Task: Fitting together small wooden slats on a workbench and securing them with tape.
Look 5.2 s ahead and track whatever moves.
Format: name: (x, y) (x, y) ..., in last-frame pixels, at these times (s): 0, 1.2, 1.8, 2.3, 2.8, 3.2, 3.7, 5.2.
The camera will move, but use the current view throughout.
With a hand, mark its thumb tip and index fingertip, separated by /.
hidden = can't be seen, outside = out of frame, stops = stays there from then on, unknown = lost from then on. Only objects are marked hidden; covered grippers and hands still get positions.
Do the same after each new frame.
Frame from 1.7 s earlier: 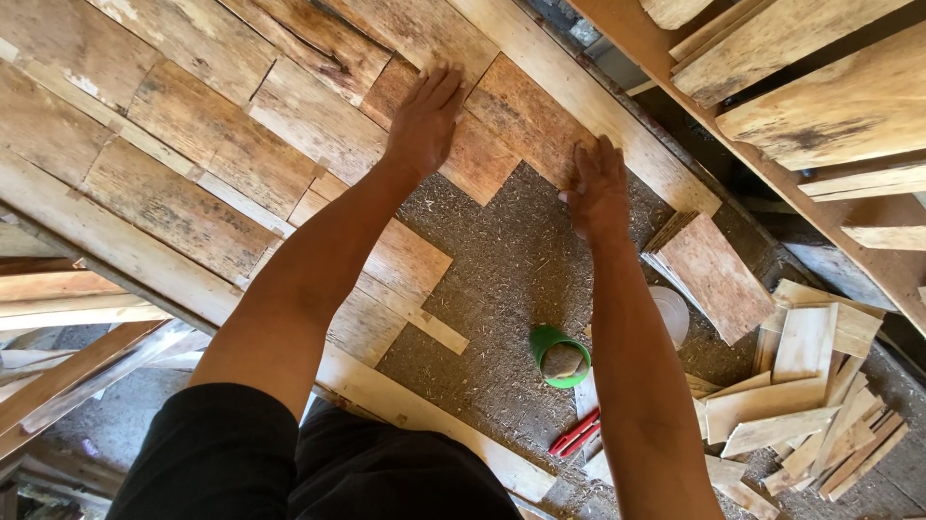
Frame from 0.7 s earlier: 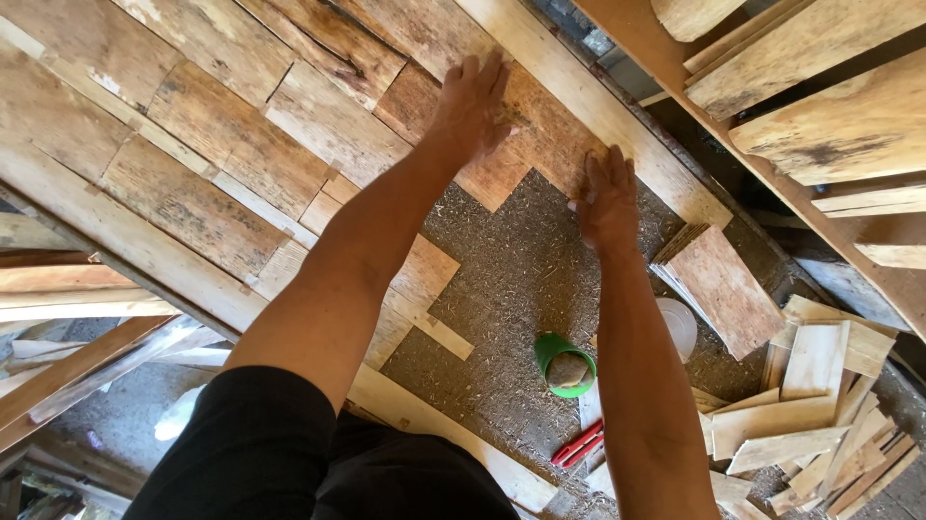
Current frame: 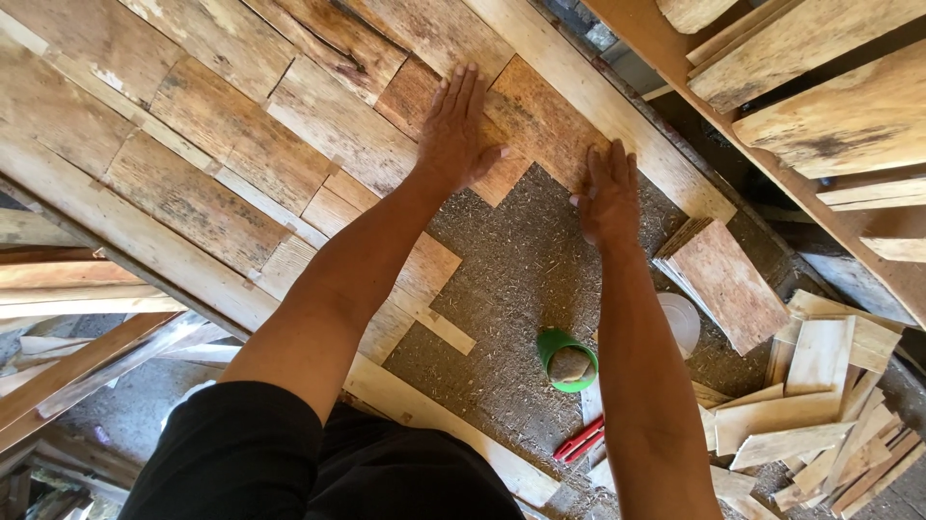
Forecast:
red utility knife: (580, 441) (580, 441) (580, 441) (580, 441) (594, 445) (595, 444) (614, 488) (654, 496)
strip of brown paper tape: hidden (603, 330) (603, 330) (603, 330) (613, 335) (622, 347) hidden (622, 383)
left hand: (510, 140)/(479, 70) (496, 148)/(504, 92) (499, 136)/(533, 91) (520, 170)/(536, 129) (625, 331)/(632, 332) (640, 351)/(628, 344) (629, 403)/(628, 397) (608, 438)/(629, 418)
right hand: (572, 202)/(592, 143) (596, 217)/(642, 162) (578, 438)/(597, 427) (560, 452)/(580, 445) (562, 441)/(597, 442) (573, 452)/(587, 446) (592, 484)/(598, 467) (653, 497)/(651, 479)

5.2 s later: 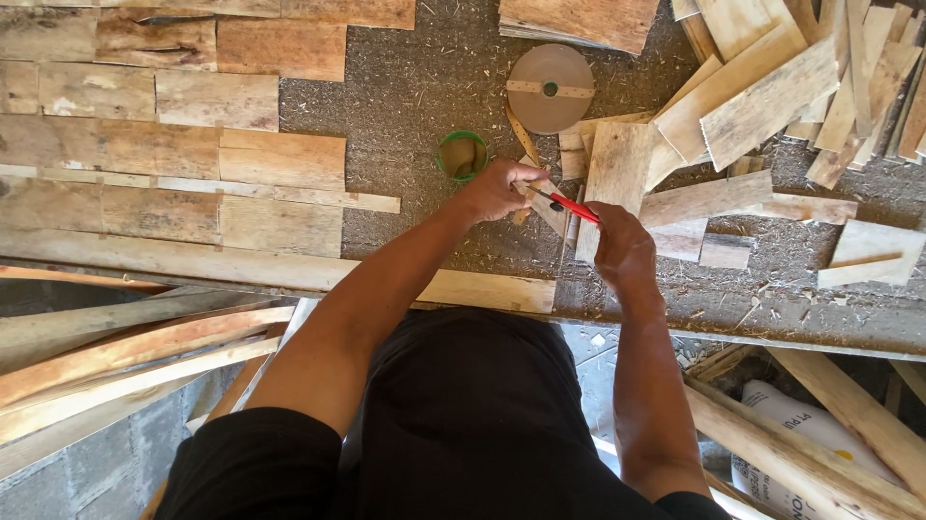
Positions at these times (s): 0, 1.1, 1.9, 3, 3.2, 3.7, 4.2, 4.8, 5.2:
red utility knife: (573, 208) (595, 220) (582, 221) (561, 214) (573, 211) (539, 229) (463, 241) stops
strip of brown paper tape: (527, 149) (520, 156) (518, 201) (514, 199) (498, 186) (476, 191) (504, 200) (504, 198) (501, 189)
left hand: (531, 200)/(546, 171) (525, 202)/(535, 169) (518, 203)/(524, 187) (516, 206)/(527, 183) (499, 194)/(502, 167) (471, 192)/(472, 185) (502, 200)/(499, 194) (486, 194)/(481, 191) (480, 185)/(476, 182)
right hand: (602, 222)/(589, 205) (638, 245)/(611, 216) (622, 236)/(603, 221) (601, 229)/(582, 211) (603, 228)/(586, 212) (565, 236)/(564, 223) (501, 202)/(499, 189) (504, 190)/(514, 194) (501, 187)/(511, 191)

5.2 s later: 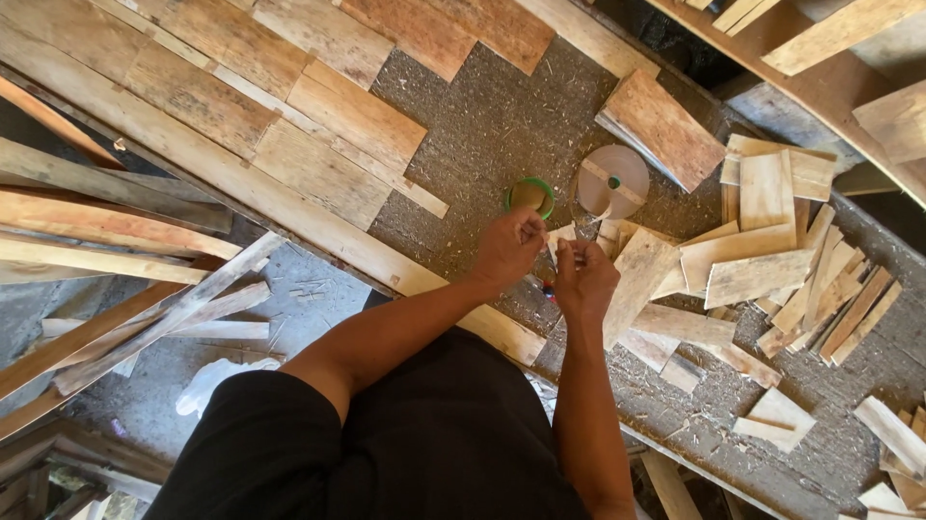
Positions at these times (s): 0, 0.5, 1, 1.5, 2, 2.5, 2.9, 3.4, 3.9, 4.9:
strip of brown paper tape: (553, 243) (527, 197) (517, 189) (534, 203) (535, 202) (524, 198) (517, 187) (509, 200) (526, 205) (581, 239)
left hand: (545, 234)/(542, 229) (516, 189)/(509, 170) (532, 192)/(477, 173) (528, 191)/(478, 175) (523, 180)/(509, 167) (514, 200)/(513, 191) (506, 195)/(493, 183) (501, 205)/(486, 195) (514, 212)/(503, 198) (569, 254)/(576, 252)
right hand: (563, 243)/(567, 250) (538, 200)/(541, 208) (534, 197)/(533, 211) (543, 208)/(541, 216) (550, 203)/(555, 206) (542, 188)/(547, 192) (511, 186)/(564, 160) (519, 184)/(570, 163) (555, 193)/(547, 202) (592, 238)/(591, 233)

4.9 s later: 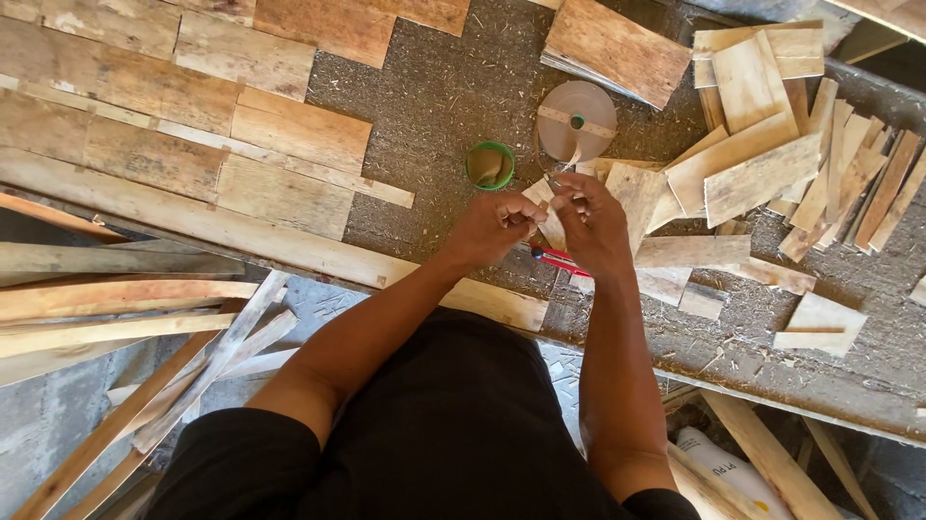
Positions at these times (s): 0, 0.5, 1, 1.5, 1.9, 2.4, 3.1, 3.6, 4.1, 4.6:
red utility knife: (557, 260) (546, 251) (586, 235) (568, 236) (565, 236) (559, 236) (573, 260) (554, 258) (530, 255) (500, 252)
strip of brown paper tape: (543, 207) (531, 218) (524, 209) (531, 216) (531, 217) (531, 224) (524, 220) (507, 228) (439, 214) (313, 151)
small piece of brown tape: hidden hidden hidden hidden hidden hidden hidden hidden (463, 213) (360, 155)
left hand: (535, 225)/(542, 221) (535, 227)/(545, 211) (527, 223)/(538, 203) (533, 229)/(549, 205) (533, 229)/(547, 207) (533, 233)/(546, 211) (525, 238)/(526, 184) (520, 231)/(511, 191) (446, 208)/(438, 164) (320, 139)/(308, 94)
right hand: (552, 203)/(551, 198) (554, 260)/(563, 247) (589, 252)/(590, 249) (584, 243)/(587, 239) (582, 245)/(586, 239) (576, 250)/(579, 241) (584, 261)/(584, 256) (560, 249)/(560, 251) (461, 222)/(457, 221) (352, 152)/(354, 154)

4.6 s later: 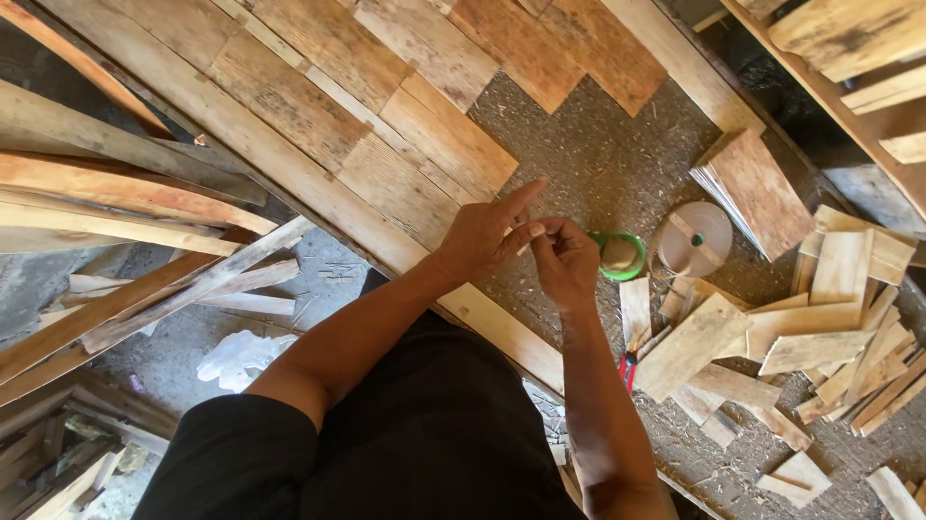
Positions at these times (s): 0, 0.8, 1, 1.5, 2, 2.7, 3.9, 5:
strip of brown paper tape: (521, 228) (458, 118) (452, 98) (435, 114) (431, 122) (427, 125) stops
small piece of brown tape: (540, 234) (575, 10) outside outside outside outside outside outside
left hand: (540, 227)/(541, 174) (468, 124)/(463, 87) (464, 107)/(460, 72) (448, 115)/(444, 89) (444, 127)/(441, 96) (441, 128)/(436, 99) stops
right hand: (535, 229)/(532, 228) (589, 14)/(589, 19) outside outside outside outside outside outside

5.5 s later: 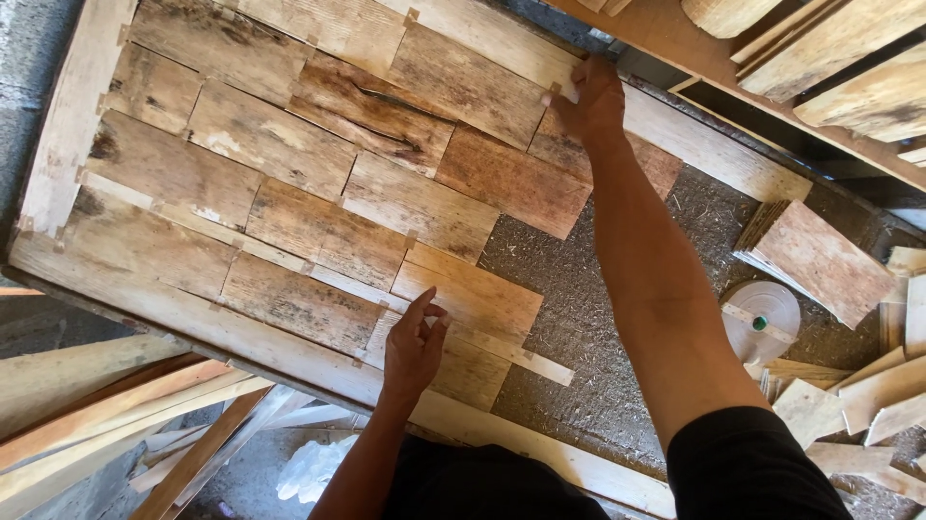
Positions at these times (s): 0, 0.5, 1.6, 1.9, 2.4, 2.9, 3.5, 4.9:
strip of brown paper tape: (433, 321) (454, 278) (487, 342) (480, 295) (441, 281) (439, 324) (431, 332) (426, 327)
small piece of brown tape: hidden hidden (505, 324) (517, 291) (527, 192) (522, 150) stops
left hand: (447, 318)/(433, 288) (413, 292)/(396, 239) (492, 366)/(462, 265) (490, 302)/(455, 233) (455, 280)/(427, 250) (457, 319)/(441, 286) (447, 328)/(434, 293) (443, 328)/(430, 298)
right hand: (548, 93)/(576, 84) (522, 207)/(514, 211) (500, 317)/(498, 314) (501, 293)/(504, 298) (536, 193)/(532, 194) (521, 142)/(522, 148) (522, 142)/(520, 149) (521, 153)/(535, 140)

